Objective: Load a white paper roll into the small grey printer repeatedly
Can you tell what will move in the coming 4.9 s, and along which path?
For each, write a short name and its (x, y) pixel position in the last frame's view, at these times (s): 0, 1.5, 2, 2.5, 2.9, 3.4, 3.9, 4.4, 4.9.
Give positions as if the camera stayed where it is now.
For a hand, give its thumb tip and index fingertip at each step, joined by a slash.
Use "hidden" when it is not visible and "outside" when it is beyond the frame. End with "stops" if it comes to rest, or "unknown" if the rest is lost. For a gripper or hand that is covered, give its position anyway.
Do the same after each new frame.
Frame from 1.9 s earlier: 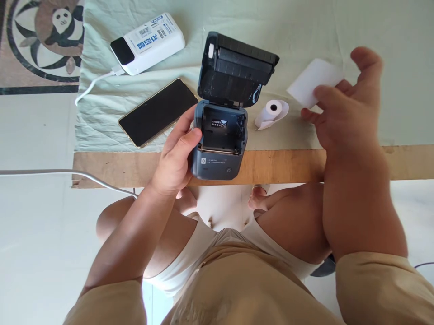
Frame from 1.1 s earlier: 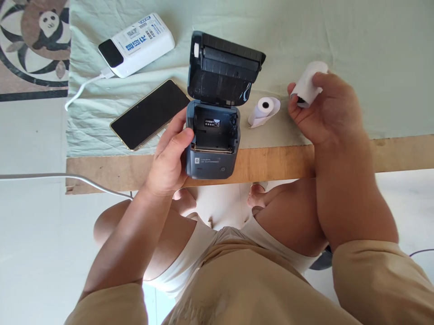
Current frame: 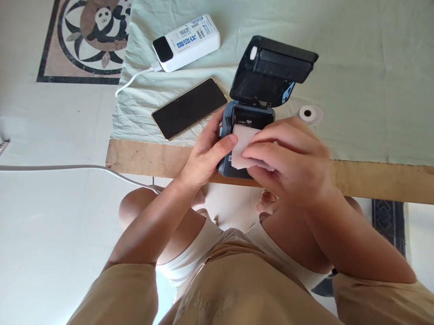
small grey printer with hinged lid: (250, 122) (247, 137) (245, 138) (242, 138) (249, 130) (251, 130) (245, 124) stops
thin white paper roll with wide black core: (247, 144) hidden hidden hidden (253, 136) (255, 145) (412, 94) (345, 102) (358, 106)
white paper roll with narrow core: (309, 116) (309, 116) (309, 116) (309, 116) (309, 116) (309, 116) (309, 116) (309, 116) (296, 117)
right hand: (249, 152)/(244, 161) (249, 151)/(256, 105) (248, 159)/(248, 112) (246, 160)/(244, 111) (283, 122)/(301, 109) (256, 149)/(246, 126) (413, 76)/(341, 98) (330, 120)/(349, 90) (284, 130)/(277, 107)

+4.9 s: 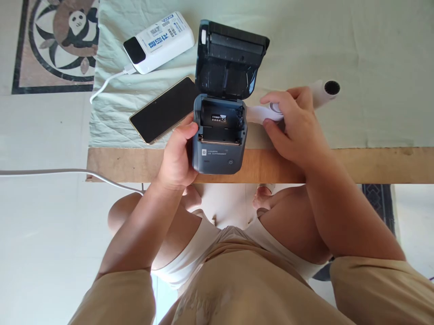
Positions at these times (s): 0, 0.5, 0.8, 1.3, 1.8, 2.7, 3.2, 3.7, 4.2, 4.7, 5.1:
small grey printer with hinged lid: (221, 120) (220, 120) (220, 120) (224, 122) (220, 127) (225, 123) (228, 129) (220, 136) (222, 138) (222, 138) (224, 142)
white paper roll with narrow core: (271, 111) (277, 115) (266, 115) (278, 112) (230, 118) (218, 144) (227, 144) hidden hidden hidden hidden
left hand: (198, 114)/(210, 117) (196, 114)/(210, 119) (197, 116)/(209, 121) (197, 116)/(212, 117) (210, 126)/(213, 121) (220, 141)/(214, 123) (223, 167)/(211, 109) (203, 147)/(207, 112) (208, 141)/(214, 119) (207, 145)/(213, 117) (192, 125)/(220, 118)
right hand: (265, 125)/(256, 102) (271, 112)/(269, 99) (271, 106)/(269, 104) (278, 98)/(273, 99) (240, 130)/(222, 95) (230, 145)/(228, 142) (238, 123)/(264, 120) (228, 152)/(235, 109) (228, 157)/(228, 111) (228, 156)/(225, 106) (230, 150)/(222, 111)

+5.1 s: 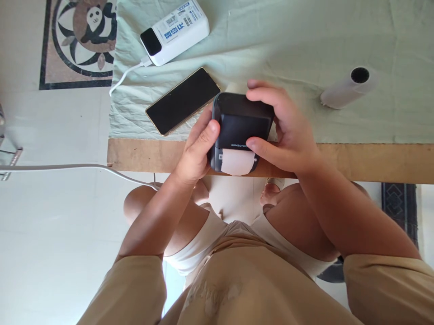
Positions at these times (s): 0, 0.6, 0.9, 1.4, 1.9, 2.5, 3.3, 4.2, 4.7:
small grey printer with hinged lid: (239, 132) (240, 125) (238, 124) (245, 115) (247, 117) (243, 114) (241, 115) (247, 115) (247, 115)
thin white paper roll with wide black core: (347, 88) (347, 88) (347, 88) (347, 88) (347, 88) (347, 88) (346, 86) (367, 72) (350, 76)
white paper roll with narrow core: hidden hidden hidden (245, 125) (249, 133) (323, 99) (297, 104) stops
left hand: (210, 114)/(237, 108) (207, 102)/(228, 110) (208, 99)/(225, 111) (221, 109)/(237, 105) (231, 119)/(245, 115) (219, 105)/(231, 110) (224, 105)/(235, 110) (227, 106)/(235, 111) (227, 105)/(236, 109)
right hand: (245, 140)/(239, 99) (250, 132)/(240, 101) (244, 143)/(242, 99) (301, 69)/(303, 92) (249, 139)/(253, 130) (289, 109)/(295, 104) (339, 94)/(358, 54) (366, 69)/(376, 81) unknown

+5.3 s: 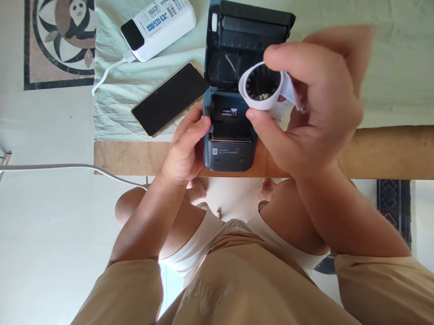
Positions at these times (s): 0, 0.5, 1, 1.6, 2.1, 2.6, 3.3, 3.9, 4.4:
small grey printer with hinged lid: (231, 115) (229, 117) (231, 115) (234, 128) (233, 133) (232, 133) (231, 126) (228, 127) (234, 117)
thin white paper roll with wide black core: (266, 88) (227, 120) (229, 138) hidden hidden hidden hidden hidden (235, 129)
left hand: (206, 109)/(220, 109) (207, 121)/(222, 111) (224, 141)/(222, 109) (228, 157)/(221, 106) (217, 135)/(223, 115) (215, 121)/(222, 115) (195, 103)/(213, 109) (196, 109)/(202, 121) (209, 112)/(224, 110)
right hand: (253, 104)/(250, 66) (243, 120)/(237, 134) (243, 153)/(241, 147) (242, 139)/(242, 113) (235, 155)/(237, 99) (235, 150)/(237, 99) (235, 150)/(240, 78) (236, 150)/(233, 89) (279, 99)/(282, 86)

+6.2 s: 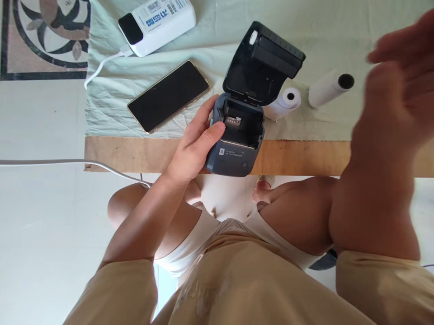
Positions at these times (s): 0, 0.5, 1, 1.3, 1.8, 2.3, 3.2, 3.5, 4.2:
small grey printer with hinged lid: (238, 120) (237, 120) (237, 121) (235, 122) (236, 120) (236, 121) (238, 133) (236, 134) (231, 129)
white paper roll with narrow core: (286, 101) (287, 94) (263, 110) (245, 122) (230, 140) (237, 140) hidden hidden hidden
left hand: (220, 124)/(227, 99) (213, 124)/(225, 98) (212, 128)/(226, 97) (211, 132)/(220, 100) (209, 137)/(225, 100) (224, 157)/(214, 96) (217, 153)/(219, 96) (213, 133)/(224, 98) (195, 105)/(224, 104)

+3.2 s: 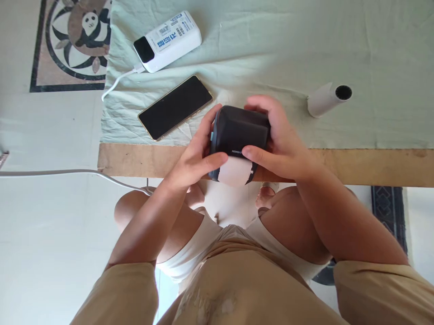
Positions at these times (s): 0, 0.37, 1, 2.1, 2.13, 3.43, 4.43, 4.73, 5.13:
small grey printer with hinged lid: (239, 141) (237, 142) (232, 138) hidden hidden (230, 124) (231, 124) (231, 125) (227, 127)
thin white paper roll with wide black core: (329, 99) (329, 99) (329, 99) (329, 99) (329, 99) (329, 99) (341, 84) (370, 84) (240, 118)
white paper roll with narrow core: hidden hidden hidden hidden hidden (295, 105) (284, 114) (284, 114) hidden
left hand: (218, 160)/(222, 106) (215, 142)/(226, 108) (199, 117)/(226, 114) unknown
right hand: (242, 152)/(240, 108) (239, 151)/(234, 111) (235, 154)/(233, 110) (285, 112)/(291, 115) (279, 113)/(288, 117) (275, 111)/(282, 98) (330, 96)/(351, 56) (335, 99)/(367, 51) (248, 132)/(237, 117)

